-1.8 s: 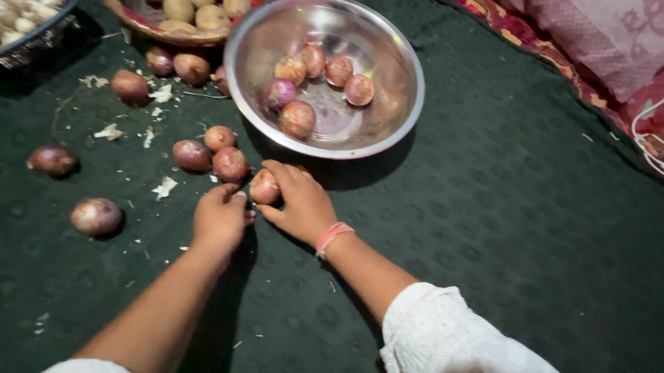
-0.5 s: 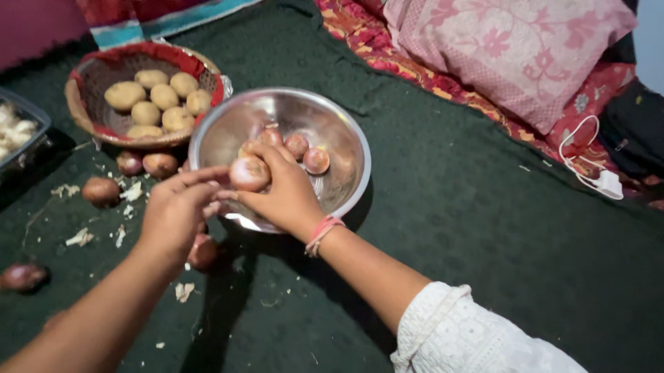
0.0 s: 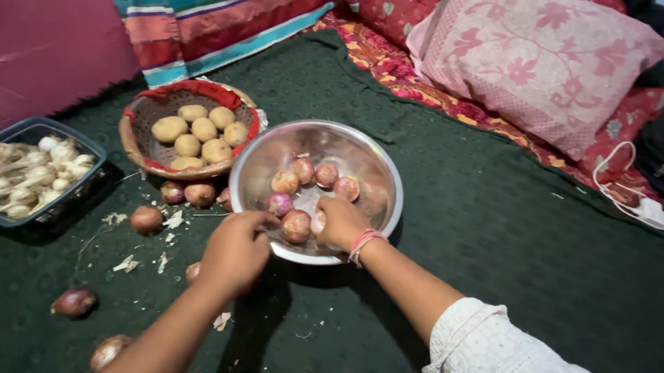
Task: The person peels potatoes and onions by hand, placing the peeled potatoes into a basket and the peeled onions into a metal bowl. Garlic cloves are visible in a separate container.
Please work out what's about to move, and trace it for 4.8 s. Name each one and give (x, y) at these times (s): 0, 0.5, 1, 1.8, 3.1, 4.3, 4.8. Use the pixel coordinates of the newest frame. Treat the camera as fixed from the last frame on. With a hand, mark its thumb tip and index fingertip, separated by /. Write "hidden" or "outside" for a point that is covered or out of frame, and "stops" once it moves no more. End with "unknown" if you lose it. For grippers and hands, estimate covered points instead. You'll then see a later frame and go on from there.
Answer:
pale orange onion: (321, 223) (322, 234) (324, 235) (331, 232) stops
small brown onion: (146, 220) (146, 220) (146, 220) hidden (142, 235) (302, 190) (354, 215)
left hand: (260, 237)/(274, 222) (267, 245)/(278, 233) (272, 244)/(279, 236) (160, 240)/(135, 206) (128, 260)/(125, 248) (246, 225)/(239, 210) (307, 249)/(312, 236)
right hand: (320, 240)/(320, 211) (329, 246)/(321, 219) (324, 256)/(323, 214) (193, 204)/(186, 189) (141, 247)/(135, 217) (287, 196)/(299, 173) (352, 221)/(350, 210)

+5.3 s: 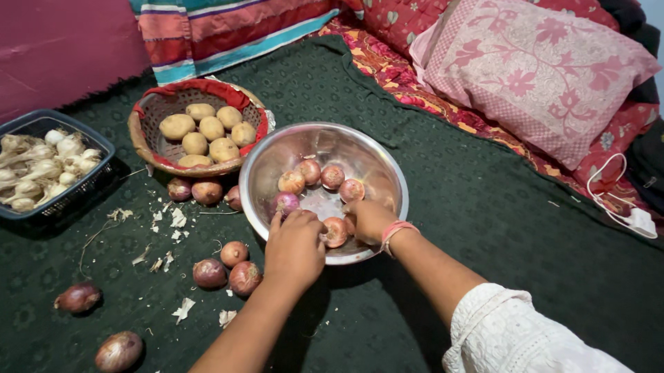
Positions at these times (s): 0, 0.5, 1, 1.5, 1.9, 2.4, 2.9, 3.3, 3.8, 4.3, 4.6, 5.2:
pinkish tan onion: (206, 192) (206, 192) (206, 192) (206, 192) (206, 192) (204, 205) (201, 220) (201, 188) (337, 171) (362, 194) (364, 201) (363, 204)
left hand: (318, 241)/(321, 232) (321, 240)/(324, 231) (314, 235)/(317, 227) (198, 225)/(178, 189) (179, 258)/(149, 213) (180, 259)/(157, 210) (160, 237)/(154, 204) (178, 172)/(194, 177) (278, 184)/(277, 171) (308, 209)/(310, 196) (305, 211)/(309, 195) (305, 214)/(307, 200)
right hand: (352, 227)/(346, 214) (362, 238)/(344, 209) (346, 211)/(344, 205) (233, 197)/(224, 190) (198, 211)/(180, 184) (190, 209)/(194, 196) (196, 238)/(190, 219) (178, 199)/(171, 165) (329, 183)/(338, 164) (359, 198)/(358, 185) (364, 200)/(358, 190) (359, 204)/(350, 195)

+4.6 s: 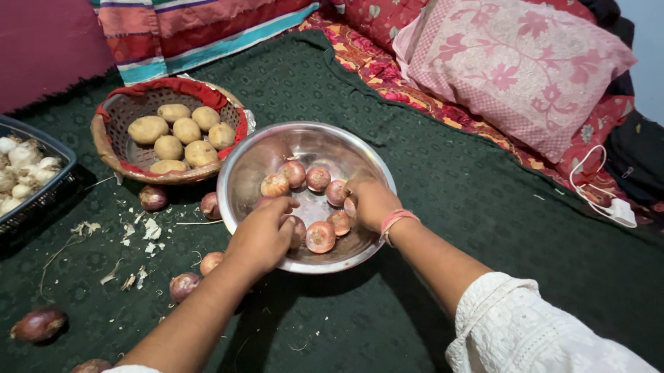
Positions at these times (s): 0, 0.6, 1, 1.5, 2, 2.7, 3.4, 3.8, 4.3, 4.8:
red onion: (232, 295) (232, 295) (232, 295) (232, 295) (232, 295) (223, 293) (203, 229) (231, 201) (305, 195) (306, 198)
left hand: (291, 220)/(294, 204) (291, 223)/(293, 208) (292, 224)/(294, 209) (247, 206)/(254, 179) (163, 248)/(164, 224) (186, 277)/(189, 254) (180, 231)/(192, 226) (207, 202)/(211, 197) (246, 219)/(221, 187) (250, 221)/(223, 189)
right hand: (352, 206)/(346, 195) (347, 209)/(337, 200) (344, 208)/(334, 202) (307, 175)/(297, 162) (208, 240)/(178, 224) (218, 310)/(198, 274) (202, 258)/(196, 205) (219, 228)/(227, 179) (292, 207)/(304, 185) (295, 207)/(306, 188)

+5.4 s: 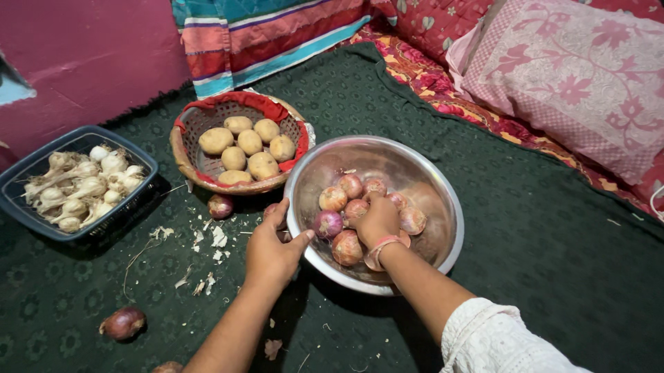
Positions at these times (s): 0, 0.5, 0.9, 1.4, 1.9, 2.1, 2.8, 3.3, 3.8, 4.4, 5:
pinkish red onion: (272, 212) (272, 212) (272, 212) (272, 212) (266, 215) (264, 217) (255, 221) (369, 208) (383, 223) stops
left hand: (312, 235)/(286, 201) (314, 236)/(288, 199) (305, 239)/(276, 205) (224, 259)/(205, 234) (228, 281)/(214, 246) (228, 282)/(216, 248) (240, 215)/(249, 213) (313, 244)/(311, 219) (317, 246)/(322, 218) (318, 247)/(322, 224) (328, 250)/(325, 221)
right hand: (348, 222)/(363, 202) (348, 221)/(375, 195) (355, 208)/(360, 193) (245, 242)/(233, 225) (278, 267)/(264, 225) (269, 242)/(259, 217) (249, 238)/(246, 196) (358, 218)/(373, 193) (394, 221)/(393, 217) (389, 223)/(385, 224) (383, 217)/(383, 212)

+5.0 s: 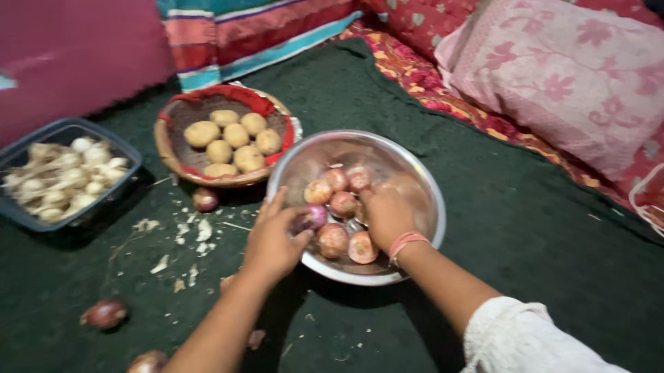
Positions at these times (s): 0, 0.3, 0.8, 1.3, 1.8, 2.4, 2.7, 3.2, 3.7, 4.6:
large pale brown onion: (147, 364) (147, 364) (147, 364) (161, 335) (221, 252) (313, 205) (359, 201) (354, 216) (348, 218) hidden
left hand: (309, 236)/(307, 208) (242, 225)/(246, 211) (132, 320)/(131, 318) (143, 315)/(161, 315) (196, 248)/(210, 240) (285, 231)/(286, 207) (290, 235)/(295, 211) (292, 236)/(294, 211) (293, 238)/(296, 213) (229, 249)/(240, 228)
right hand: (363, 206)/(364, 201) (320, 193)/(318, 184) (155, 351)/(159, 316) (159, 357)/(151, 323) (213, 280)/(219, 238) (304, 218)/(310, 184) (348, 213)/(357, 184) (348, 230)/(353, 204) (350, 223)/(343, 204) (326, 201)/(321, 192)

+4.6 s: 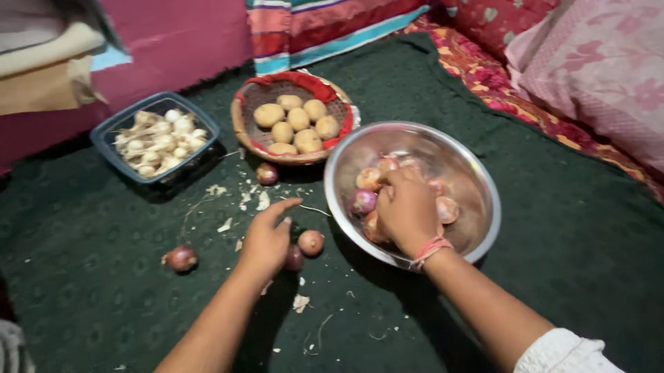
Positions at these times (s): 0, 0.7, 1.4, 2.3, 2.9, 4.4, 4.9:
dark red onion with root: (181, 258) (225, 256) (263, 255) stops
small orange onion: (310, 242) (310, 242) hidden (363, 196) hidden (346, 173) (346, 173)
left hand: (286, 224)/(298, 206) (202, 274)/(197, 242) (266, 251)/(267, 243) (370, 209)/(358, 188) (359, 179)/(359, 176) (263, 227)/(247, 179) (265, 228)/(247, 179)
right hand: (383, 189)/(379, 180) (250, 286)/(237, 248) (302, 258)/(294, 245) (391, 221)/(395, 182) (389, 229)/(397, 198) (272, 212)/(266, 179) (270, 185)/(260, 162)

